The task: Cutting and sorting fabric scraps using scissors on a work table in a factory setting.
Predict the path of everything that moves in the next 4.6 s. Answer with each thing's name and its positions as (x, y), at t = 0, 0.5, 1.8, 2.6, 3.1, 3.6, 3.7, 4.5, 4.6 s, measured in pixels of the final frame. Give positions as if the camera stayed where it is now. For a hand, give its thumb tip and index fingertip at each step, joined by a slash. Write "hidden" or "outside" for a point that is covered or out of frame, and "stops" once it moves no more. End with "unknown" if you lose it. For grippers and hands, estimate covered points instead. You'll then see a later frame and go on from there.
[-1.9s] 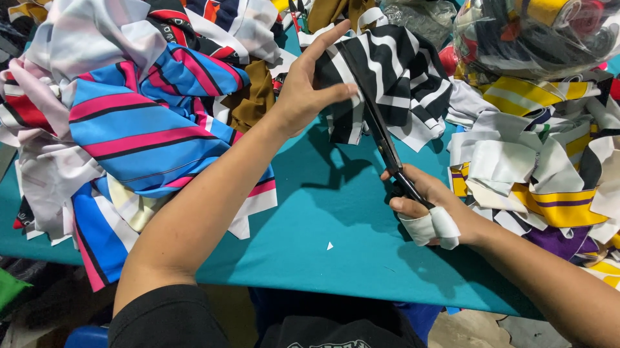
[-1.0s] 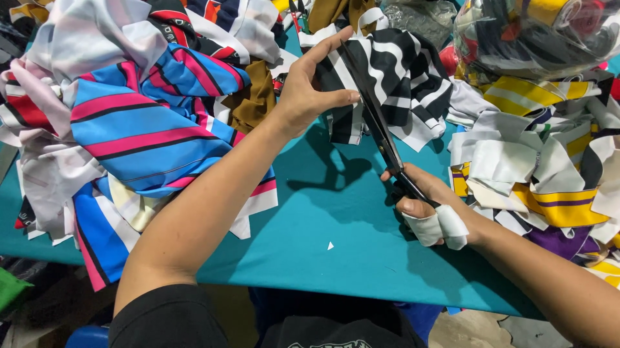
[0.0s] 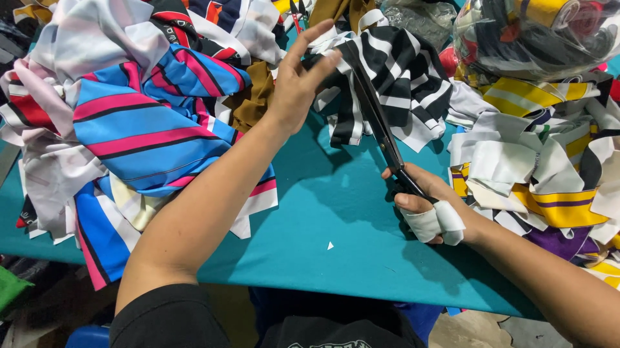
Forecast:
left hand: (335, 61)/(328, 25) (344, 74)/(338, 33) (346, 77)/(342, 34) (361, 97)/(351, 34) (350, 79)/(349, 36) (357, 91)/(350, 34) (358, 92)/(349, 33) (360, 99)/(342, 30) (355, 89)/(330, 26)

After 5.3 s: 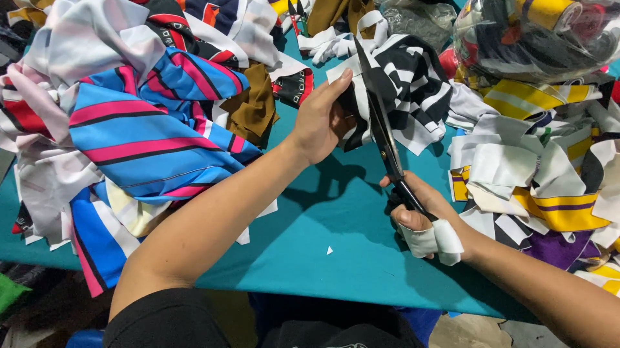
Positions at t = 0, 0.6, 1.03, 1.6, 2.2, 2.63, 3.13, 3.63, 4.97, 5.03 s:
large black tailor scissors: (391, 162) (395, 163) (394, 163) (393, 162) (395, 162) (410, 135) (422, 137) (425, 144) stops
black and white fabric strip: hidden hidden hidden hidden hidden hidden (382, 142) (383, 144) (390, 151) (391, 155)
left hand: (349, 72)/(364, 79) (352, 80)/(370, 87) (357, 80)/(373, 86) (360, 85)/(372, 87) (368, 95)/(376, 96) (382, 117)/(387, 112) (388, 146)/(369, 143) (388, 151)/(368, 144) (380, 155)/(372, 150) (379, 153)/(371, 150)
right hand: (392, 220)/(375, 188) (391, 209)/(380, 180) (390, 213)/(378, 184) (389, 210)/(381, 183) (388, 206)/(379, 181) (404, 188)/(412, 130) (451, 180)/(452, 127) (555, 152)/(541, 127) (467, 144)/(477, 123) (457, 143)/(472, 120)

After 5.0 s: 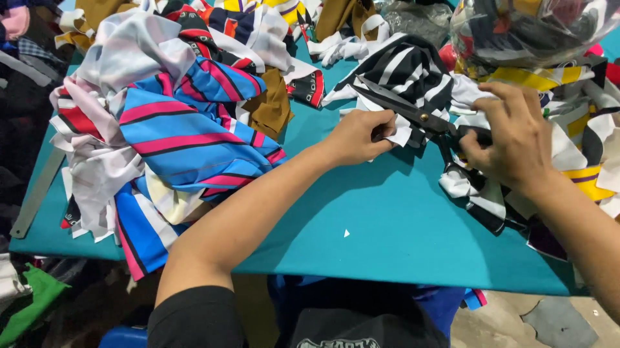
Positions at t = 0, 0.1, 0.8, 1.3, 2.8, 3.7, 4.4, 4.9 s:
black and white fabric strip: (397, 131) (398, 134) (402, 131) (369, 146) stops
left hand: (389, 142)/(381, 137) (388, 141)/(381, 137) (390, 143)/(385, 137) (444, 143)/(430, 142) (499, 175)/(511, 160) (513, 191)/(526, 171) (514, 188)/(526, 170) (517, 187)/(517, 170)
right hand: (470, 127)/(478, 107) (460, 126)/(473, 104) (536, 145)/(533, 106) (442, 149)/(425, 139) (251, 253)/(267, 244) (262, 252)/(269, 240) (259, 261)/(260, 259) (265, 267)/(271, 262)

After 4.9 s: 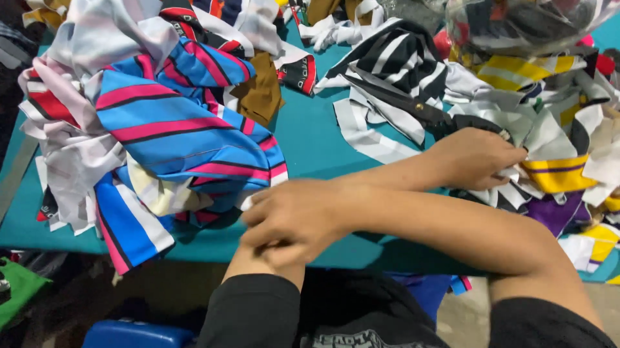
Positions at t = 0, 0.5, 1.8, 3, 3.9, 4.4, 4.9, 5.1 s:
black and white fabric strip: (364, 138) (364, 138) (384, 120) (454, 117) (493, 110) (422, 90) (425, 151) (399, 157)
left hand: (507, 182)/(508, 166) (508, 183)/(509, 168) (350, 66)/(346, 59) (399, 118)/(435, 78) (480, 97)/(500, 87) (382, 35)/(385, 28) (420, 160)/(431, 137) (376, 163)/(377, 151)
right hand: (256, 262)/(262, 257) (258, 256)/(248, 254) (416, 180)/(404, 186) (460, 127)/(444, 130) (447, 143)/(427, 158) (447, 133)/(437, 122) (423, 158)/(420, 152) (418, 151)/(417, 134)

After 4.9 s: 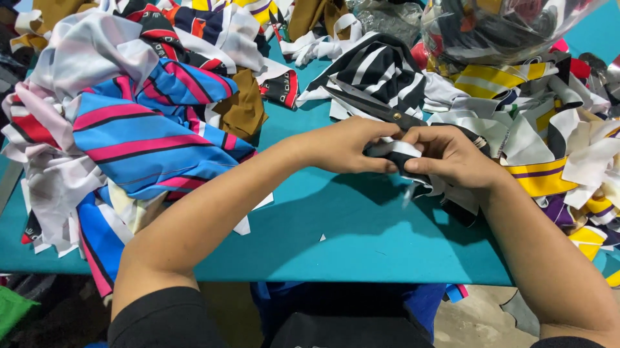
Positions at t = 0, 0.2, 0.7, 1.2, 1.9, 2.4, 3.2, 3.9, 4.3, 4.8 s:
black and white fabric strip: (399, 157) (376, 163) (385, 156) (357, 163) (361, 157) (370, 153) (390, 128) (335, 142) stops
left hand: (396, 165)/(407, 143) (356, 170)/(357, 158) (374, 150)/(378, 134) (366, 140)/(381, 130) (378, 132)/(387, 133) (380, 137)/(378, 138) (373, 134)/(372, 136) (405, 176)/(418, 161) (400, 171)/(408, 170) (401, 172)/(406, 174)
right hand: (402, 163)/(398, 157) (397, 156)/(395, 139) (390, 149)/(384, 132) (380, 152)/(377, 106) (384, 145)/(382, 128) (385, 150)/(389, 123) (458, 90)/(456, 93) (392, 146)/(393, 145) (378, 156)/(389, 156) (372, 161)/(387, 157)

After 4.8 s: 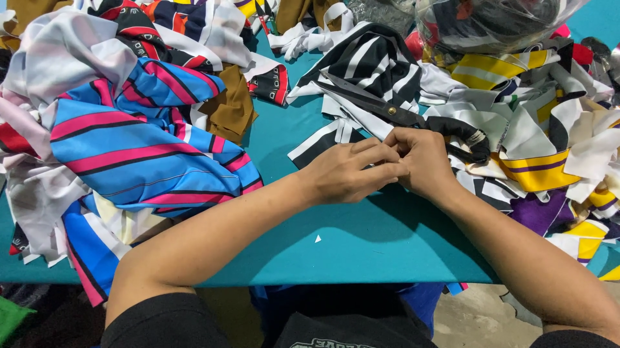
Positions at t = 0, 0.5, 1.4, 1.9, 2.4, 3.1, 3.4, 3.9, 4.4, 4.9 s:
black and white fabric strip: (325, 142) (324, 142) (409, 115) (385, 126) (370, 162) (388, 139) (393, 137) (383, 139) (363, 152) (334, 162)
left hand: (395, 172)/(400, 175) (397, 175)/(401, 177) (367, 133)/(367, 136) (345, 137)/(343, 136) (334, 171)/(338, 167) (318, 170)/(314, 173) (317, 172)/(317, 174) (316, 177)/(318, 161) (321, 181)/(318, 176) (299, 168)/(313, 157)
right hand: (365, 160)/(381, 155) (368, 165)/(383, 163) (492, 69)/(493, 77) (453, 100)/(449, 99) (440, 133)/(434, 130) (478, 89)/(477, 92) (489, 88)/(493, 84) (465, 87)/(468, 82) (408, 112)/(404, 110) (320, 187)/(318, 176)

